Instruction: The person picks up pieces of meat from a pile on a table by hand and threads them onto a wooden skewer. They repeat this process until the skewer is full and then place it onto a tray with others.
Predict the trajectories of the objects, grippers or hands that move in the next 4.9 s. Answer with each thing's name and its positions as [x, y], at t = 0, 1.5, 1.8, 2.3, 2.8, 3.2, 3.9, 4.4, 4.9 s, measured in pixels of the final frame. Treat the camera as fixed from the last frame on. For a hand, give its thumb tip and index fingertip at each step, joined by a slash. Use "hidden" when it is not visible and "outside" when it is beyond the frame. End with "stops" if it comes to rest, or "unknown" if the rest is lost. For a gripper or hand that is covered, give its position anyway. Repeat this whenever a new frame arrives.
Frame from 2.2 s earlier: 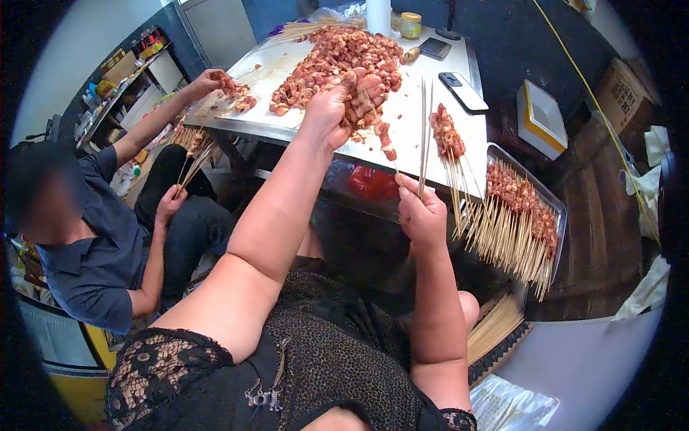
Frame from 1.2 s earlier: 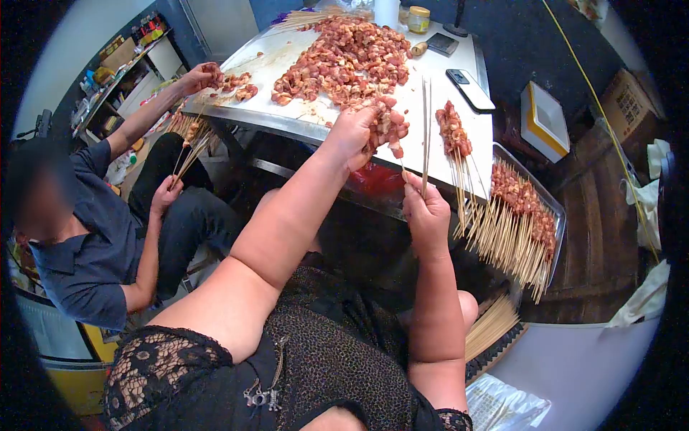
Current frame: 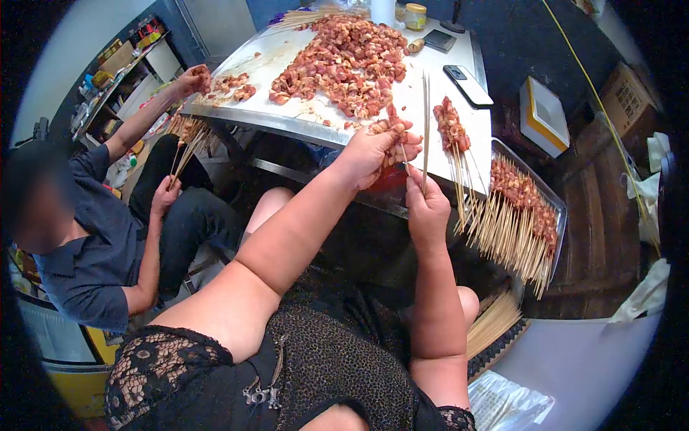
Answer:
wooden skewer with meat: [401, 145] [484, 109] [459, 138] stops
wooden skewer with meat: hidden hidden hidden [424, 119] [419, 114] [418, 123] [434, 135] [392, 132] [391, 132]
bunch of bare wooden skewers: [426, 131] [486, 137] [483, 143] [431, 126] [427, 123] [427, 127] [442, 144] [423, 137] [422, 137]
small red piece of raw meat: hidden hidden hidden hidden [378, 105] [380, 91] [375, 90] [372, 88] [369, 92]
left hand: [398, 125]/[408, 125] [398, 140]/[405, 125] [388, 132]/[396, 122] [360, 88]/[361, 84] [383, 98]/[384, 95] [384, 96]/[396, 90] [375, 84]/[384, 91] [369, 79]/[382, 86] [368, 82]/[383, 88]
right hand: [411, 179]/[410, 169] [479, 182]/[485, 165] [480, 186]/[487, 171] [422, 171]/[407, 183] [422, 166]/[409, 179] [429, 170]/[414, 187] [420, 176]/[416, 169] [409, 178]/[406, 171] [409, 178]/[407, 169]

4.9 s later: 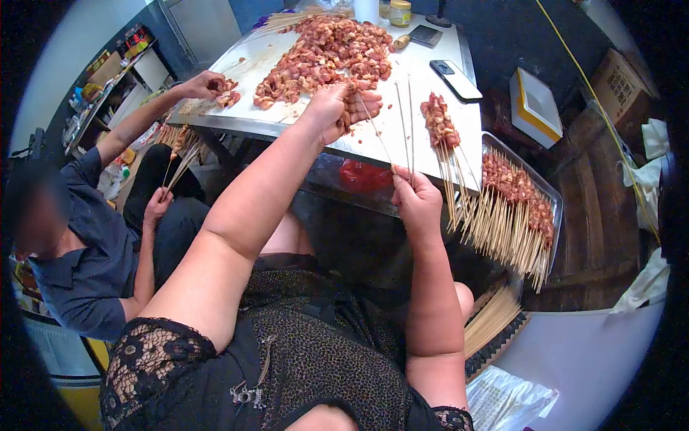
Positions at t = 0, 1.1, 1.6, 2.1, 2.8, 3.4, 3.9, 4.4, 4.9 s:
small red piece of raw meat: [352, 92] [372, 106] [380, 110] [369, 112] [342, 87] [356, 92] [346, 78] [349, 83] [369, 102]
left hand: [350, 82]/[366, 87] [369, 104]/[386, 109] [372, 109]/[392, 114] [368, 108]/[380, 106] [337, 82]/[353, 84] [355, 86]/[367, 87] [342, 72]/[355, 71] [351, 79]/[365, 83] [368, 95]/[381, 100]

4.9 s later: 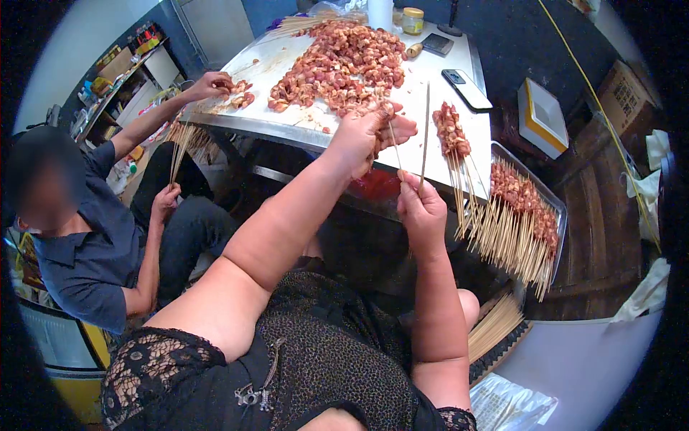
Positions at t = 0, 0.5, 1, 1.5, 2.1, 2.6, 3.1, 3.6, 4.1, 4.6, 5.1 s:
wooden skewer with meat: [394, 140] [416, 129] [431, 122] [442, 114] [438, 121] [416, 123] [391, 124] [389, 121] [392, 125] [397, 118] [389, 123]
bunch of bare wooden skewers: [425, 140] [447, 142] [462, 137] [476, 125] [471, 134] [448, 132] [421, 133] [415, 126] [419, 130] [432, 129] [421, 128]
small red piece of raw meat: [386, 110] [417, 144] [431, 138] [442, 128] [436, 139] [417, 140] [397, 138] [396, 138] [399, 141] [400, 134] [393, 138]
fatty piece of raw meat: hidden hidden hidden [400, 82] [396, 83] [374, 80] [368, 81] [368, 83] [371, 81] [379, 81] [370, 79]
left hand: [386, 103]/[397, 108] [408, 159]/[413, 148] [380, 96]/[379, 90] [395, 78]/[405, 73] [397, 81]/[396, 78] [376, 75]/[385, 77] [368, 79]/[370, 72] [366, 78]/[369, 71] [367, 79]/[372, 72] [372, 78]/[379, 72] [361, 77]/[383, 82]
right hand: [403, 186]/[400, 174] [421, 182]/[417, 169] [434, 175]/[429, 165] [440, 162]/[438, 152] [432, 166]/[432, 156] [416, 168]/[416, 158] [403, 165]/[403, 154] [405, 164]/[404, 154] [407, 168]/[407, 159] [402, 161]/[400, 153] [397, 165]/[397, 157]

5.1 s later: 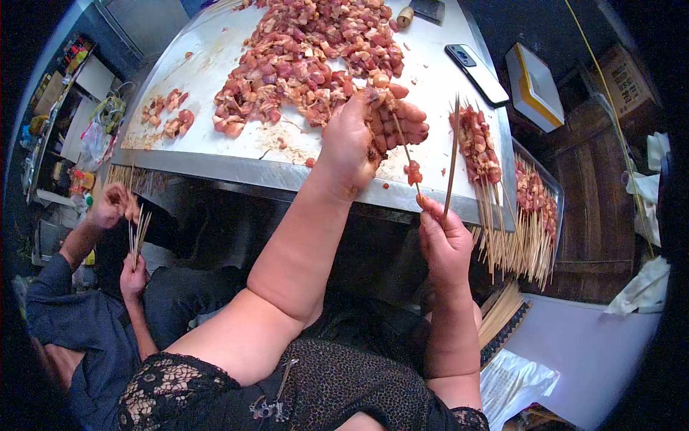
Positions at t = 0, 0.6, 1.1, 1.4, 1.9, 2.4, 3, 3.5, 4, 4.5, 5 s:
small red piece of raw meat: [413, 172] [411, 174] [408, 170] [407, 174] [407, 173] [410, 174] [406, 169] [407, 171] [407, 174] [421, 177] [423, 183]
fatty piece of raw meat: [382, 88] [382, 98] [380, 94] [374, 94] [370, 94] [373, 97] [376, 98] [366, 102] [372, 101] [398, 112] [390, 111]
left hand: [367, 85]/[404, 93] [369, 88]/[398, 104] [384, 99]/[408, 96] [367, 88]/[394, 82] [361, 86]/[381, 81] [368, 87]/[391, 88] [368, 86]/[398, 89] [345, 84]/[378, 100] [354, 82]/[386, 100] [395, 105]/[411, 99] [382, 98]/[409, 99]
right hand: [424, 217]/[420, 199] [419, 218]/[416, 201] [417, 214]/[413, 198] [416, 217]/[412, 201] [417, 219]/[415, 203] [422, 218]/[420, 203] [416, 215]/[412, 200] [418, 216]/[413, 200] [420, 220]/[405, 204] [428, 214]/[430, 197] [430, 219]/[427, 203]

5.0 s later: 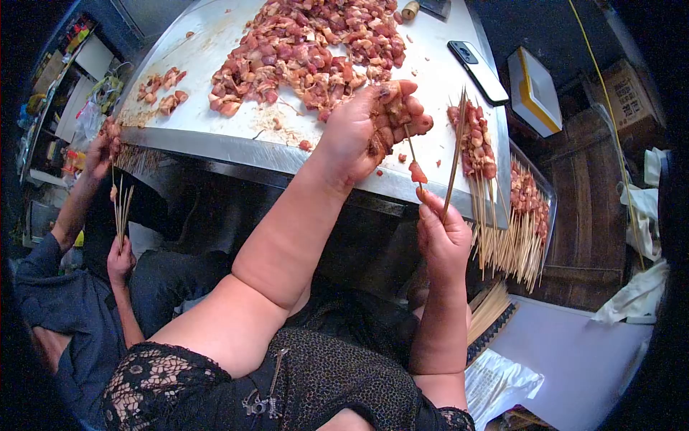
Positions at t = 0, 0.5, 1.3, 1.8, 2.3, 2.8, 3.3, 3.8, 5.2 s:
wooden skewer with meat: [411, 148] [404, 148] [421, 134] [445, 132] [431, 132] [439, 135] [404, 141] [389, 147] [409, 142]
bunch of bare wooden skewers: [456, 155] [441, 153] [469, 153] [489, 164] [478, 152] [486, 157] [458, 161] [436, 161] [456, 155]
small red piece of raw meat: [418, 172] [409, 169] [430, 168] [443, 167] [432, 169] [441, 173] [416, 183] [406, 186] [421, 178]
fatty piece of raw meat: [390, 97] [388, 102] [422, 134] [445, 137] [431, 138] [440, 143] [408, 154] [394, 159] [413, 150]
red chunk of raw meat: hidden hidden hidden hidden [372, 84] [392, 86] [361, 66] [357, 73] [387, 80]
left hand: [382, 83]/[409, 86] [381, 88]/[404, 101] [415, 118]/[432, 137] [371, 114]/[358, 106] [374, 90]/[386, 70] [397, 100]/[402, 81] [354, 63]/[378, 62] [354, 66]/[383, 66] [377, 75]/[405, 82]
right hand: [423, 209]/[421, 193] [416, 204]/[417, 186] [427, 207]/[422, 191] [443, 203]/[439, 188] [433, 204]/[429, 188] [441, 209]/[437, 193] [424, 215]/[423, 199] [415, 216]/[414, 200] [430, 210]/[429, 196]

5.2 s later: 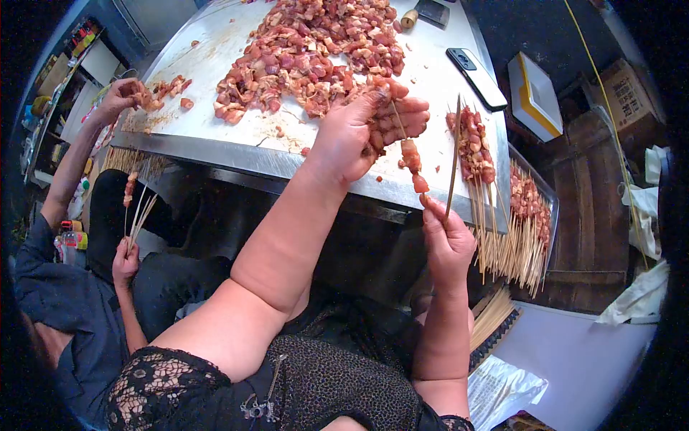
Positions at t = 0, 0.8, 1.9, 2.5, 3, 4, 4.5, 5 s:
wooden skewer with meat: [408, 148] [404, 148] [397, 151] [410, 141] [409, 145] [461, 134] [453, 132] [451, 131]
bunch of bare wooden skewers: [454, 159] [442, 162] [450, 159] [462, 147] [446, 159] [504, 174] [497, 167] [495, 168]
small red piece of raw meat: [420, 183] [418, 182] [407, 183] [416, 170] [430, 170] [458, 169] [452, 164] [450, 166]
fatty piece of raw meat: [411, 155] [409, 157] [398, 156] hidden hidden [461, 134] [453, 132] [451, 132]
red chunk of raw meat: [384, 87] [379, 87] [373, 95] [404, 113] [404, 104] [464, 101] [452, 99] [450, 100]
small piece of raw meat: hidden hidden hidden hidden hidden [346, 80] [384, 85] [396, 70]
left hand: [374, 83]/[402, 89] [368, 83]/[399, 89] [363, 89]/[389, 95] [397, 107]/[415, 117] [407, 99]/[423, 110] [367, 109]/[355, 99] [382, 93]/[382, 81] [378, 69]/[392, 54]
right hand: [429, 214]/[428, 200] [427, 214]/[429, 199] [414, 215]/[409, 200] [421, 204]/[416, 189] [416, 215]/[415, 197] [452, 213]/[453, 193] stops

